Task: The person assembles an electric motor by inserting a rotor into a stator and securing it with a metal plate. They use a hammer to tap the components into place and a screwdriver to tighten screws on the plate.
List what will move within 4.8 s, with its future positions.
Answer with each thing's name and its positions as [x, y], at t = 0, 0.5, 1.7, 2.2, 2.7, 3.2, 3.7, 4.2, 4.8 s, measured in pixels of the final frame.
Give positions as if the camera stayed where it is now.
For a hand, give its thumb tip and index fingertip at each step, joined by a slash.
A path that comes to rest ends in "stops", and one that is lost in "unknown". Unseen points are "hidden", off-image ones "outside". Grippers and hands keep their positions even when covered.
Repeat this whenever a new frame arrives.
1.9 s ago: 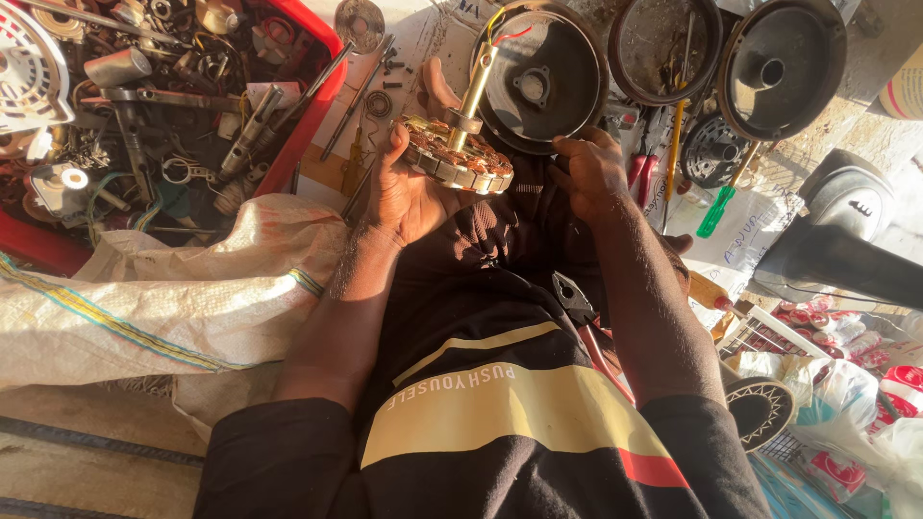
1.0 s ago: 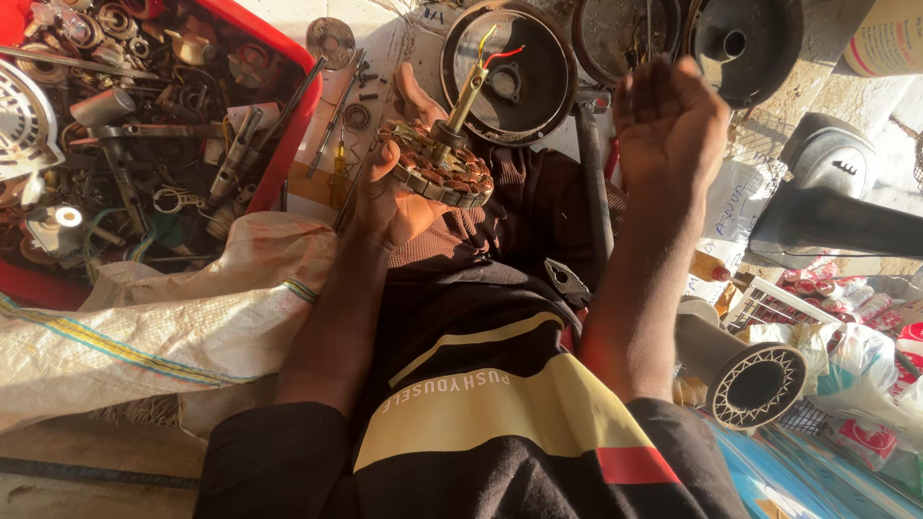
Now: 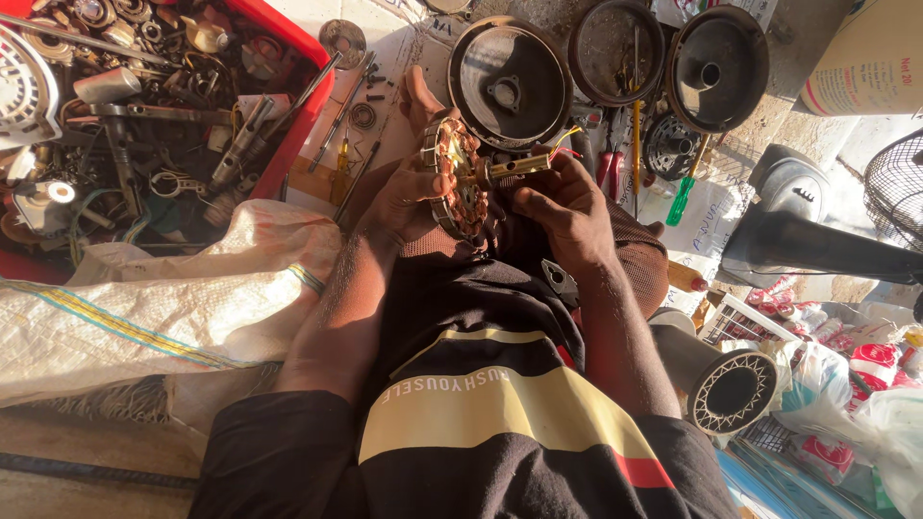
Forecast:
copper-wound stator with shaft: [459, 179] [460, 182] [462, 178] [465, 180] [465, 184] [462, 177] [442, 161] [423, 121] [431, 121]
left hand: [441, 182]/[457, 117] [448, 196]/[458, 113] [452, 181]/[462, 112] [452, 181]/[463, 115] [451, 186]/[466, 118] [448, 174]/[465, 121] [387, 117]/[445, 114] [357, 87]/[433, 87] [374, 90]/[445, 100]
right hand: [527, 193]/[537, 151] [514, 210]/[519, 145] [529, 223]/[535, 148] [535, 226]/[530, 159] [530, 232]/[531, 174] [529, 232]/[527, 171] [555, 149]/[555, 144] [525, 126]/[525, 125] [526, 138]/[527, 127]

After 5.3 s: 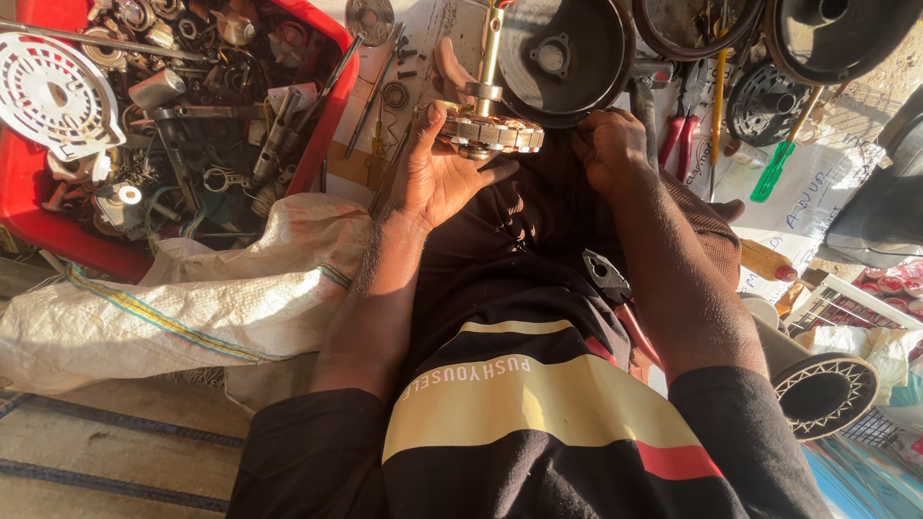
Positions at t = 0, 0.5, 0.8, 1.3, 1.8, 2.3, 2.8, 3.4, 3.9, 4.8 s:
copper-wound stator with shaft: [486, 133] [487, 138] [500, 181] [532, 298] [479, 224] [481, 217] [493, 268] [521, 272] [537, 247] [533, 250]
dark round motor cover: [557, 50] [575, 99] stops
black-handled hammer: [645, 115] [645, 115] [645, 115] [645, 115] [658, 231] [750, 266] [673, 304] outside [857, 348] [697, 304]
left hand: [428, 114]/[482, 102] [457, 131]/[474, 109] [437, 161]/[486, 142] [454, 262]/[557, 243] [415, 264]/[487, 163] [364, 226]/[494, 150] [372, 254]/[513, 199] [389, 248]/[536, 192] [415, 229]/[560, 161] [438, 241]/[565, 180]
right hand: [584, 120]/[587, 105] [607, 151]/[603, 79] [526, 221]/[528, 175] [595, 287]/[573, 232] [635, 177]/[658, 151] [797, 245]/[762, 203] [739, 330]/[707, 231] outside/[904, 357] outside/[870, 340] [729, 328]/[684, 239]

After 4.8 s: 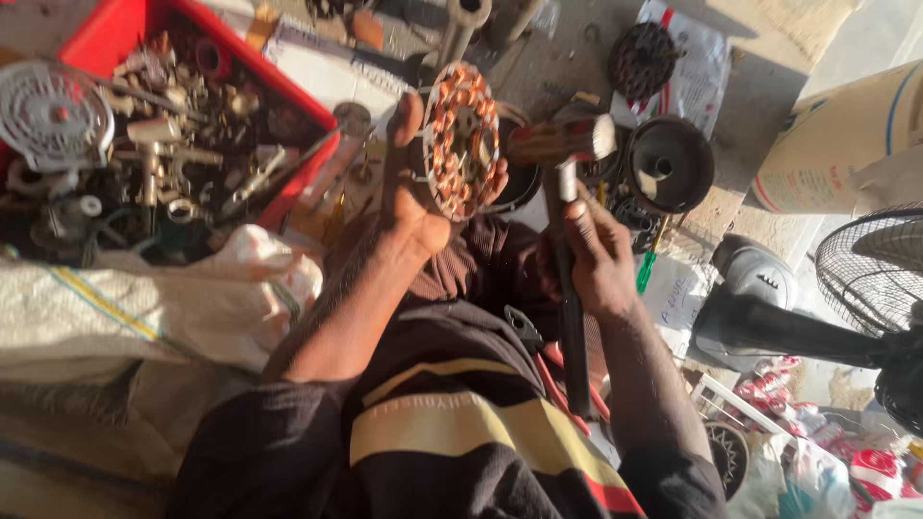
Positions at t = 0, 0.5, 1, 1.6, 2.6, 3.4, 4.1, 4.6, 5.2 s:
copper-wound stator with shaft: [460, 141] [484, 164] [489, 170] [535, 201] [555, 227] [556, 214] [559, 208] [545, 213] [567, 228]
black-handled hammer: [567, 238] [575, 268] [572, 273] hidden hidden hidden hidden hidden hidden
left hand: [406, 102]/[482, 109] [505, 244]/[489, 142] [497, 243]/[455, 101] [549, 243]/[538, 165] [519, 203]/[495, 127] [522, 153]/[507, 136] [498, 166]/[491, 147] [482, 205]/[498, 226] [529, 208]/[547, 217]
right hand: [577, 213]/[554, 181] [559, 257]/[574, 230] [557, 219]/[581, 191] [493, 287]/[584, 142] [626, 266]/[572, 169] [628, 228]/[565, 182] [631, 224]/[567, 176] [575, 227]/[556, 179] [574, 252]/[589, 192]

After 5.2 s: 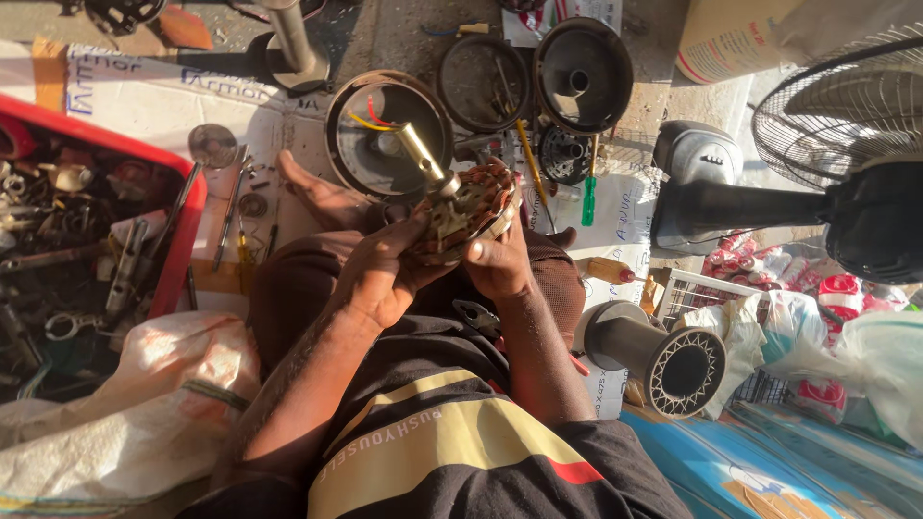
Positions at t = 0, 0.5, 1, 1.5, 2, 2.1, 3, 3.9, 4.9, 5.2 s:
copper-wound stator with shaft: [466, 212] [377, 200] [334, 197] [350, 210] [338, 198] [342, 195] [318, 165] [361, 117] [366, 117] [368, 113]
dark round motor cover: [387, 134] [387, 134] [385, 115] [618, 27] [619, 12] stops
dark round motor cover with bearing hub: [583, 76] [583, 76] [583, 76] [583, 76] [583, 76] [583, 76] [544, 63] [351, 95] stops
left hand: [419, 208]/[444, 204] [323, 209]/[332, 188] [288, 207]/[316, 186] [310, 213]/[330, 197] [299, 205]/[311, 185] [301, 203]/[315, 184] [280, 193]/[293, 171] [344, 142]/[337, 133] [338, 114]/[327, 131] [338, 120]/[323, 119]
right hand: [478, 245]/[473, 163] [459, 174]/[455, 177] [417, 138]/[426, 126] [649, 24]/[649, 30] [626, 66]/[615, 81] [603, 94]/[589, 112] [576, 98]/[578, 97] [393, 117]/[392, 110] [395, 112]/[401, 95] [396, 106]/[397, 95]

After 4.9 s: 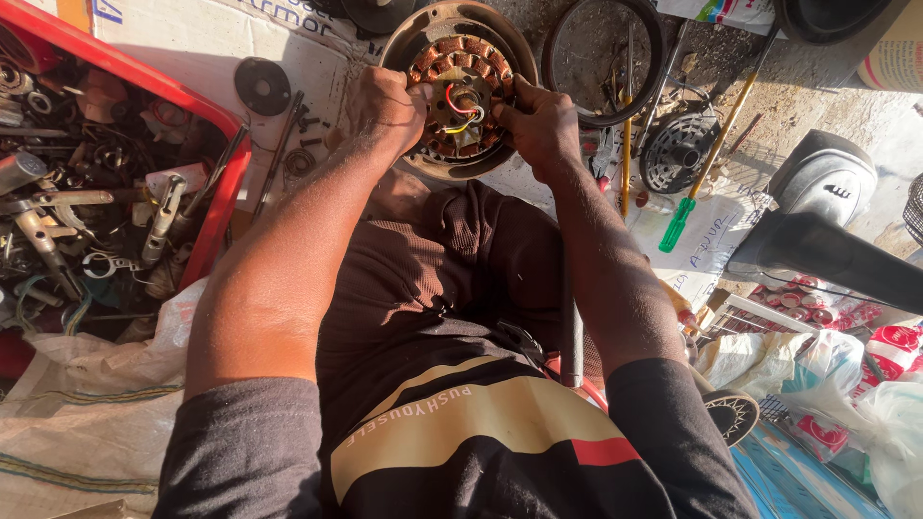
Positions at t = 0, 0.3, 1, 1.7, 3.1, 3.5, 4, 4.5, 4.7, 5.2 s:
copper-wound stator with shaft: [459, 98] [462, 94] [450, 102] [468, 104] [454, 100] [464, 93] [451, 117] [427, 113] stops
black-handled hammer: [570, 317] [570, 317] [578, 242] [541, 206] [554, 229] [561, 259] [565, 265] [509, 235] [497, 231] [544, 208]
left hand: [426, 85]/[407, 104] [424, 90]/[406, 84] [471, 134]/[448, 73] [458, 77]/[459, 98] [447, 79]/[450, 89] [452, 82]/[444, 76] [452, 140]/[436, 97] [450, 152]/[449, 146] [451, 152]/[449, 147] [439, 152]/[434, 138]
right hand: [496, 106]/[510, 77] [500, 102]/[506, 77] [557, 189]/[583, 145] [526, 184]/[536, 135] [538, 190]/[547, 135] [536, 223]/[544, 188] [557, 228]/[571, 187] [491, 186]/[518, 132] [479, 186]/[503, 133] [535, 162]/[553, 110]

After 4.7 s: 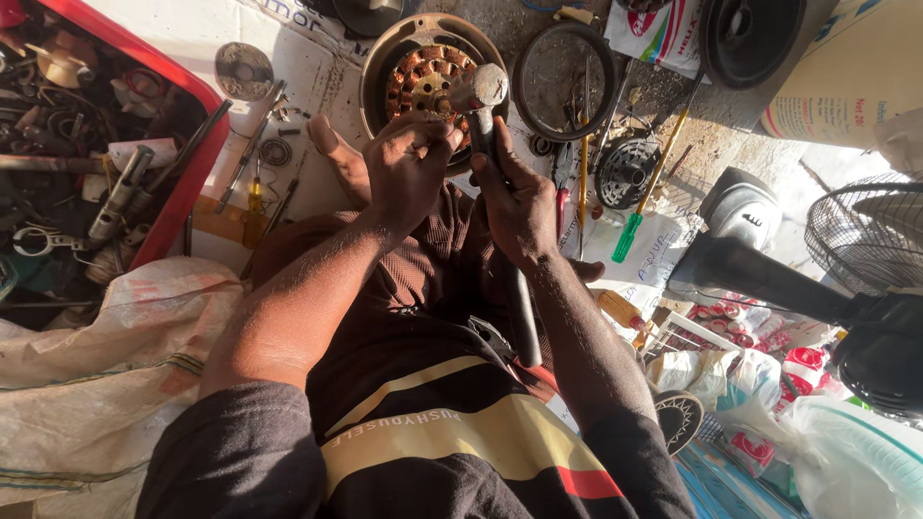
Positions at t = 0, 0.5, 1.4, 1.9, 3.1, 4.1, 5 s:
copper-wound stator with shaft: [430, 89] [433, 92] [449, 95] [468, 86] [472, 123] [483, 122] [480, 131]
dark round motor cover with bearing hub: [434, 89] [434, 89] [447, 84] [474, 62] [505, 93] [501, 92] [501, 86]
black-handled hammer: [502, 199] [546, 180] [589, 268] [606, 302] stops
left hand: [454, 132]/[451, 128] [440, 133]/[436, 120] [403, 61]/[396, 28] [444, 63]/[438, 27] [500, 103]/[475, 84] [509, 65]/[475, 87] [516, 102]/[473, 99]
right hand: [481, 163]/[504, 119] [533, 146]/[549, 103] [523, 150]/[519, 142] [499, 142]/[487, 167] [476, 138]/[526, 87] [551, 109]/[527, 121] [555, 167]/[541, 173]

